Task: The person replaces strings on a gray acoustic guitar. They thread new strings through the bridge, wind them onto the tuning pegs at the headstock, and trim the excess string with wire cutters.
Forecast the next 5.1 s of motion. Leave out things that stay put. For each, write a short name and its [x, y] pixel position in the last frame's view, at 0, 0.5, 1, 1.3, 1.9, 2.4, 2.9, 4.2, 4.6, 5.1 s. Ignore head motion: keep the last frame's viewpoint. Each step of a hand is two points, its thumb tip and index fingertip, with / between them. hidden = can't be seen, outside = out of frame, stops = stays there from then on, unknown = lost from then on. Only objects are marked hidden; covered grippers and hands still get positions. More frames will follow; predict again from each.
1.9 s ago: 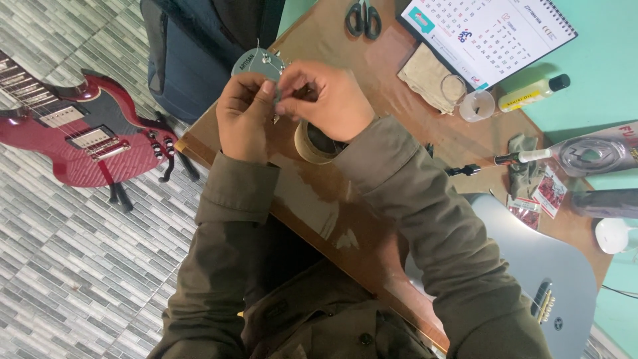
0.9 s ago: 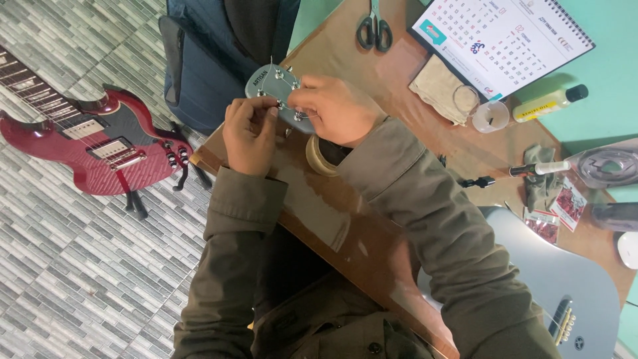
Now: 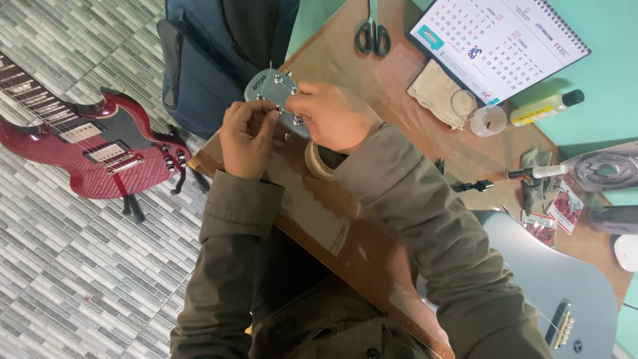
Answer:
uncoiled guitar string: [281, 109] [280, 108] [280, 109] [275, 99] [268, 99] [266, 102] [260, 95] [275, 107] [273, 107] [265, 104]
left hand: [273, 113]/[274, 109] [274, 112]/[274, 108] [273, 112]/[272, 107] [271, 99]/[270, 100] [240, 88]/[243, 89] [212, 71]/[217, 67] [203, 48]/[204, 52] [253, 105]/[246, 107] [247, 101]/[241, 105] [245, 101]/[243, 108]
right hand: [302, 109]/[309, 119] [302, 110]/[310, 120] [298, 109]/[303, 117] [286, 104]/[281, 99] [291, 95]/[286, 94] [298, 110]/[298, 112] [289, 112]/[294, 116] [290, 107]/[298, 114] [285, 107]/[292, 113] [278, 107]/[274, 92]

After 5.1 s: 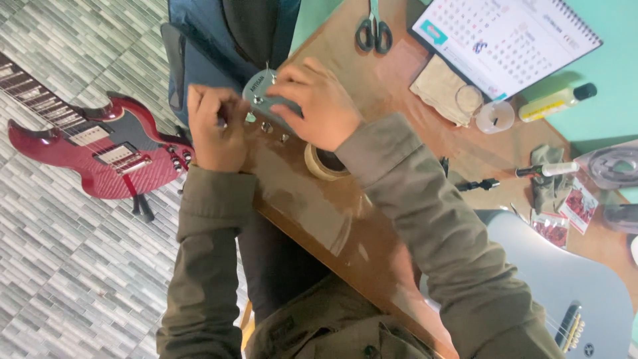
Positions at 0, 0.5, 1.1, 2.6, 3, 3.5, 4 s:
black string winder: [477, 185] [477, 185] [477, 185] [451, 180] [438, 167] [301, 130] [277, 122]
uncoiled guitar string: [261, 104] [275, 105] [292, 94] [288, 106] [288, 106] hidden hidden
left hand: [240, 101]/[237, 109] [271, 92]/[269, 77] [321, 157]/[322, 132] [280, 106]/[279, 95] [291, 130]/[278, 127] [284, 147]/[287, 122] [261, 118]/[269, 103]
right hand: [273, 107]/[269, 92] [279, 95]/[286, 104] [293, 76]/[296, 83] [443, 174]/[445, 136] [429, 177]/[421, 156] [311, 114]/[316, 102] [277, 101]/[270, 97]

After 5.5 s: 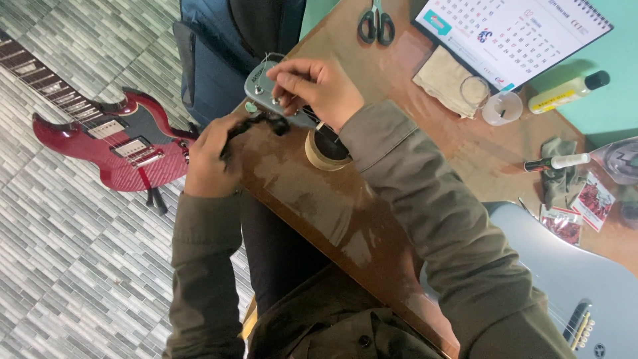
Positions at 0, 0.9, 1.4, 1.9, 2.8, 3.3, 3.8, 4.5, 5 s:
black string winder: [249, 123] [238, 130] [244, 118] [245, 121] [264, 136] [262, 136] [258, 131] [269, 144] [253, 132]
uncoiled guitar string: [276, 92] [283, 93] [283, 92] [282, 92] [282, 93] [282, 93] [285, 91] [285, 91] [289, 87]
left hand: [231, 141]/[248, 118] [239, 128]/[242, 127] [239, 133]/[241, 125] [247, 143]/[240, 126] [257, 153]/[261, 146] [250, 147]/[258, 143] [250, 143]/[254, 143] [275, 152]/[266, 151] [253, 138]/[249, 143]
right hand: [280, 77]/[267, 80] [289, 75]/[275, 76] [291, 74]/[277, 76] [289, 74]/[275, 77] [287, 75]/[277, 78] [289, 74]/[278, 78] [289, 75]/[278, 81] [295, 66]/[283, 67] [303, 53]/[295, 37]

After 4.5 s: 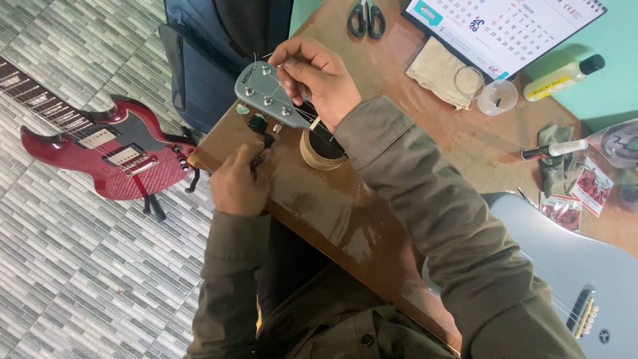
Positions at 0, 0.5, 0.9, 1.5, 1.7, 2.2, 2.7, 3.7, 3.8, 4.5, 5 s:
black string winder: [264, 145] [247, 134] [253, 147] [229, 132] [234, 137] [238, 115] [263, 136] [262, 133] [261, 132] [241, 114] [247, 129]
left hand: [271, 153]/[261, 152] [247, 140]/[243, 145] [244, 151]/[253, 152] [231, 128]/[234, 134] [237, 134]/[237, 143] [233, 121]/[233, 126] [267, 144]/[261, 140] [260, 146]/[259, 148] [260, 138]/[258, 151] [233, 121]/[237, 124] [238, 133]/[248, 130]
right hand: [286, 65]/[274, 66] [294, 51]/[285, 35] [294, 51]/[283, 48] [292, 52]/[281, 50] [292, 52]/[280, 52] [291, 52]/[281, 55] [292, 54]/[281, 55] [296, 51]/[286, 52] [296, 52]/[285, 54] [295, 51]/[286, 53] [293, 57]/[286, 53]

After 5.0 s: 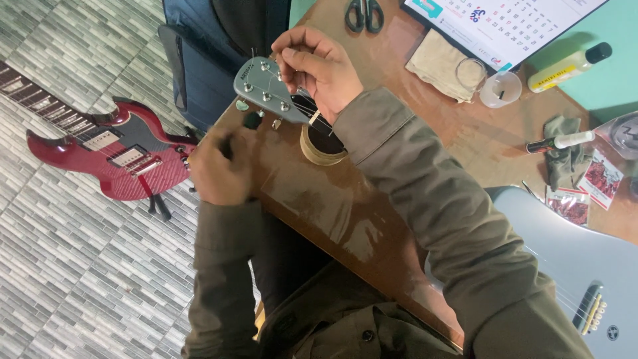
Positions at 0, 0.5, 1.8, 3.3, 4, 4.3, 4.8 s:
black string winder: [242, 130] [251, 135] [254, 137] [256, 138] [255, 138] [252, 137] [279, 173]
uncoiled guitar string: [274, 84] [273, 85] [271, 84] [289, 103] stops
left hand: [234, 134]/[244, 131] [254, 143]/[248, 149] [256, 145]/[250, 140] [260, 140]/[254, 134] [260, 137]/[253, 150] [252, 134]/[246, 157] [284, 170]/[271, 184]
right hand: [285, 55]/[278, 51] [282, 59]/[274, 52] [281, 57]/[275, 52] [332, 121]/[321, 96] stops

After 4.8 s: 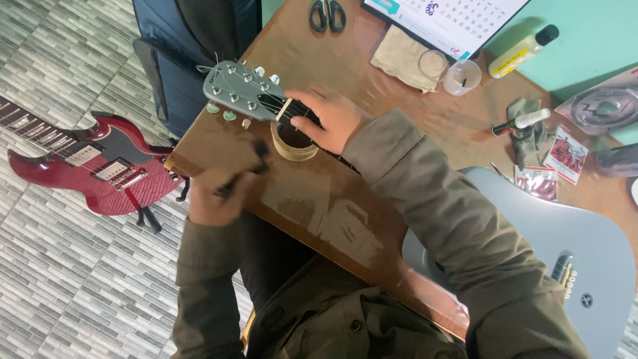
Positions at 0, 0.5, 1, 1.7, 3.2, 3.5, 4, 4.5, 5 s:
black string winder: [249, 168] [363, 198] [441, 229] stops
coiled guitar string: [433, 64] [433, 64] [433, 64] hidden [552, 287] [517, 315] [508, 287] [498, 281] [510, 285]
left hand: [252, 163]/[242, 178] [362, 186]/[356, 183] [365, 203]/[347, 180] [384, 194]/[395, 163] [612, 344]/[616, 335] [588, 330]/[594, 325] [568, 307]/[573, 309] [549, 301]/[545, 292] [557, 310]/[570, 306]
right hand: [294, 118]/[284, 91] [294, 117]/[288, 91] [307, 119]/[304, 77] [428, 74]/[420, 68] [607, 348]/[604, 342] [595, 345]/[602, 339] [559, 315]/[572, 316] [579, 305]/[574, 306] [573, 308]/[575, 312]

